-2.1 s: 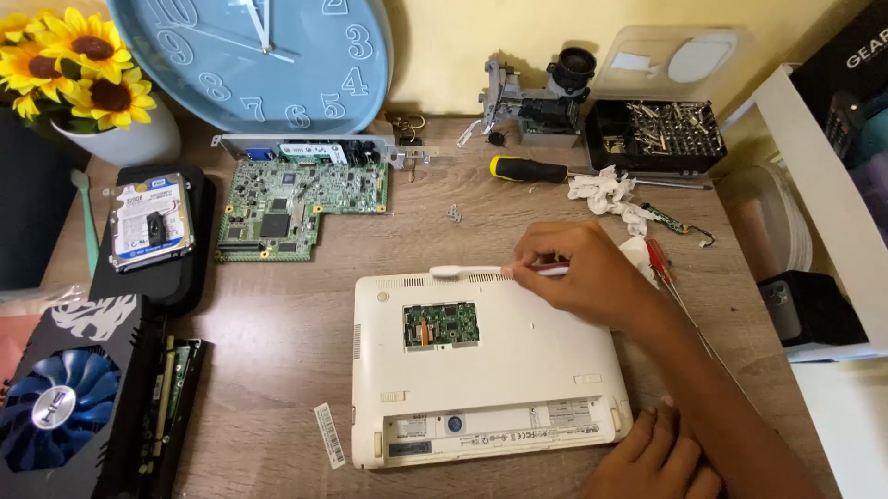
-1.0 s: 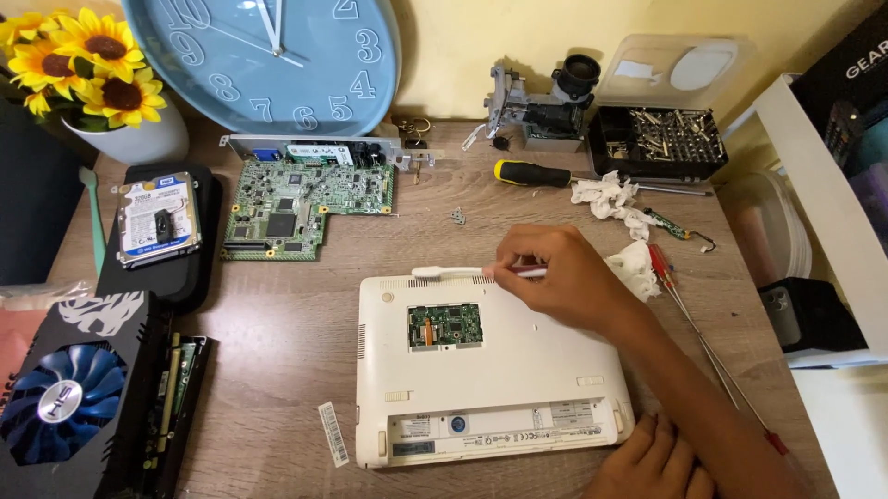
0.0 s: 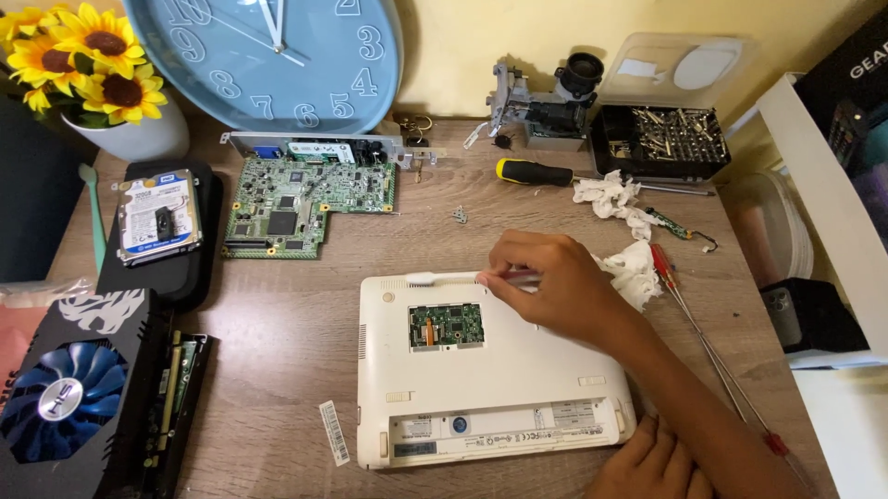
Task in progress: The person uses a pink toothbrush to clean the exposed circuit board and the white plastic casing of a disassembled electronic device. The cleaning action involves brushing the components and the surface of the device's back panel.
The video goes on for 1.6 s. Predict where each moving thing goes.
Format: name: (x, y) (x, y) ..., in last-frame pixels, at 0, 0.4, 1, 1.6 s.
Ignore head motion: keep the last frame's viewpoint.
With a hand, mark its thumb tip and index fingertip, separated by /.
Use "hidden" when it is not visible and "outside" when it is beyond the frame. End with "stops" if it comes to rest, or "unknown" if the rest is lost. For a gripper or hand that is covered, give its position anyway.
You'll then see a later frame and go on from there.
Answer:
pink and white toothbrush: (484, 277) (474, 278) (470, 284) (460, 276)
right hand: (483, 278)/(505, 287) (478, 283)/(488, 286) (470, 288)/(491, 296) (461, 282)/(462, 277)

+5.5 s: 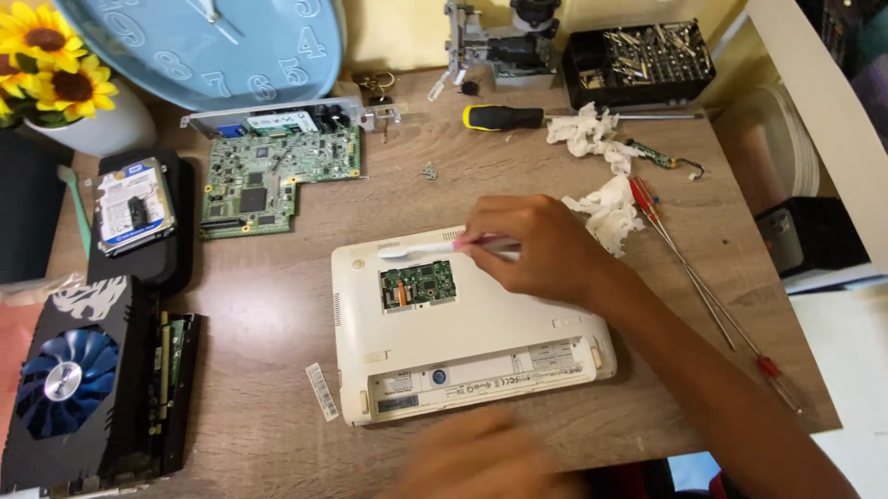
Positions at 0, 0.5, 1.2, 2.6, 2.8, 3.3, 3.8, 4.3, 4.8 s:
pink and white toothbrush: (459, 245) (462, 240) (474, 233) (488, 250) (498, 264) (500, 263) (482, 254) (490, 254) (498, 258)
left hand: (566, 490)/(561, 495) (667, 461)/(677, 462) (663, 459)/(682, 457) (654, 461)/(686, 462) stops
right hand: (459, 247)/(463, 248) (466, 245)/(466, 247) (479, 238)/(482, 242) (490, 251)/(510, 256) (510, 268)/(516, 267) (509, 267)/(517, 269) (487, 254)/(509, 261) (494, 252)/(509, 260) (505, 259)/(529, 263)

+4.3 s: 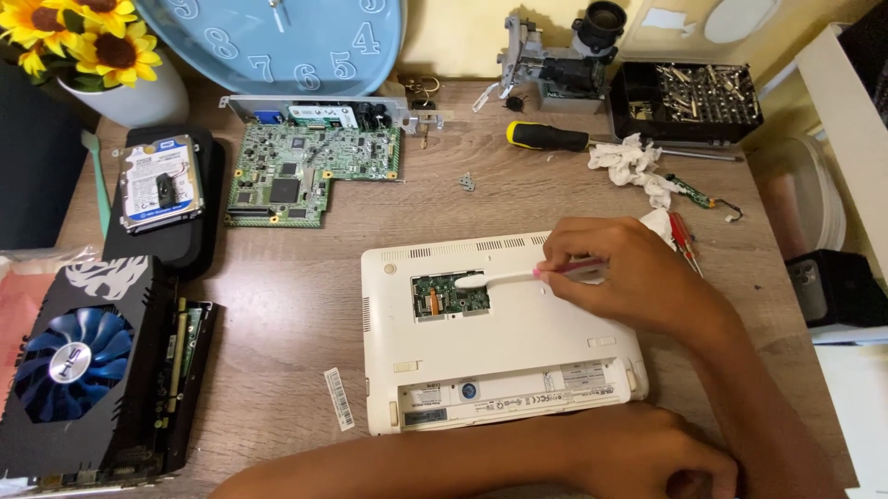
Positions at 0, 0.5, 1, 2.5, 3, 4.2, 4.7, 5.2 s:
pink and white toothbrush: (536, 274) (543, 280) (543, 271) (530, 282) (512, 270) (515, 287) (517, 256) (506, 269)
left hand: outside outside outside outside outside outside outside (688, 485)/(698, 489)
right hand: (540, 274)/(555, 283) (549, 281)/(576, 288) (565, 273)/(581, 279) (537, 286)/(549, 292) (530, 277)/(517, 267) (541, 289)/(501, 272) (563, 260)/(551, 247) (513, 262)/(539, 254)

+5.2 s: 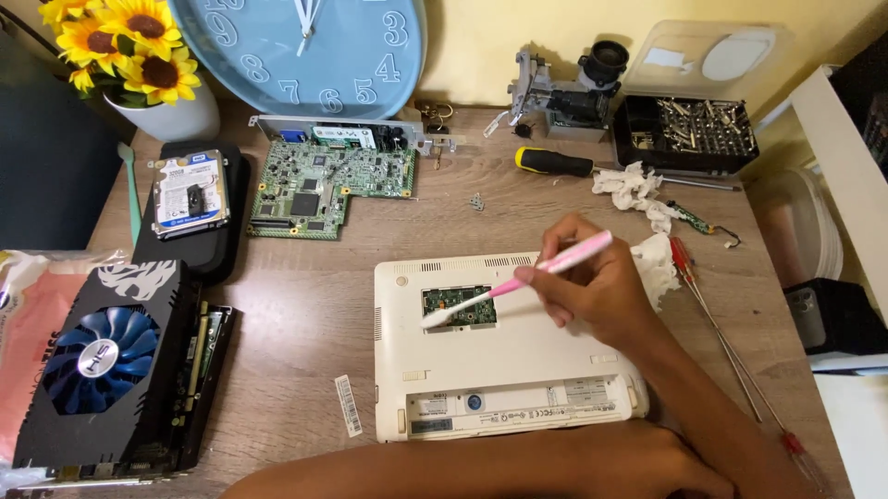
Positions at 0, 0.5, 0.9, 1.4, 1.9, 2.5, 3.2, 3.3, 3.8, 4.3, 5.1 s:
pink and white toothbrush: (513, 283) (521, 294) (526, 278) (526, 278) (530, 284) (531, 279) (525, 289) (523, 285) (521, 296) stops
right hand: (519, 277)/(545, 270) (532, 280)/(527, 300) (539, 262)/(533, 282) (539, 250)/(535, 279) (546, 255)/(544, 287) (549, 250)/(542, 283) (541, 262)/(534, 294) (539, 258)/(535, 289) (536, 289)/(521, 298) (538, 288)/(536, 300) (534, 292)/(531, 303)

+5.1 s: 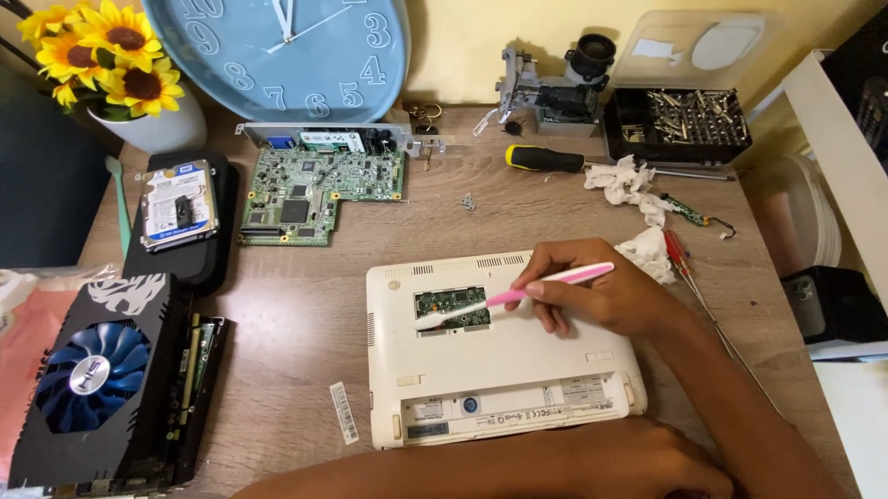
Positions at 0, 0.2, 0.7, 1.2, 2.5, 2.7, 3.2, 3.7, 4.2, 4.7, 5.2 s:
pink and white toothbrush: (512, 295) (511, 279) (512, 291) (513, 291) (521, 294) (519, 286) (523, 277) (525, 277) (528, 279) (535, 283) (536, 283)
right hand: (526, 290)/(523, 301) (524, 275)/(517, 282) (524, 281)/(519, 293) (528, 281)/(524, 295) (534, 286)/(535, 300) (534, 276)/(533, 289) (539, 269)/(536, 281) (540, 270)/(539, 284) (542, 271)/(540, 284) (546, 274)/(546, 287) (549, 274)/(554, 285)

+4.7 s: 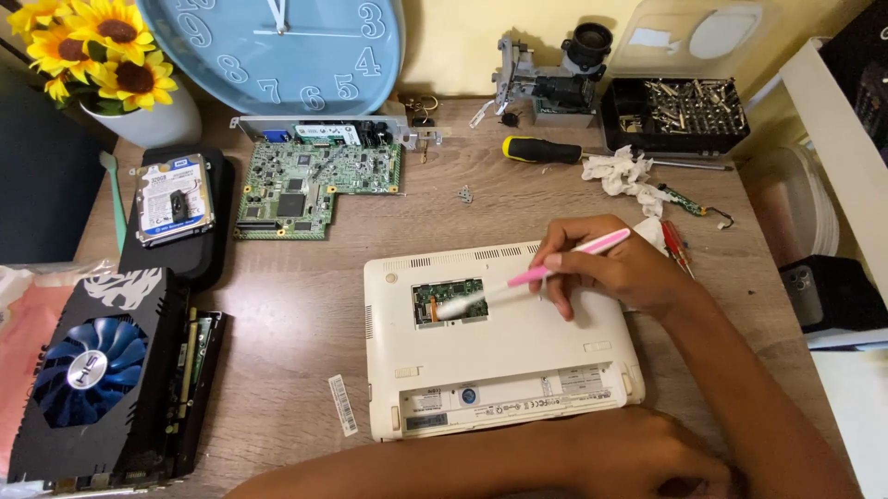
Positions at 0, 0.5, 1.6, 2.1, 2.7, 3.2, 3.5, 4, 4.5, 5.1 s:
pink and white toothbrush: (531, 274) (532, 274) (565, 275) (571, 291) (569, 300) (570, 293) (572, 290) (572, 293) (566, 298) (569, 288)
left hand: outside outside outside outside (684, 496)/(689, 495) outside outside outside outside/(694, 498) (690, 498)/(697, 495)
right hand: (543, 266)/(542, 278) (545, 266)/(550, 276) (572, 265)/(582, 278) (572, 284)/(578, 296) (575, 308)/(562, 302) (577, 294)/(563, 296) (576, 291)/(563, 295) (572, 289)/(564, 297) (571, 294)/(564, 299) (570, 286)/(562, 298)

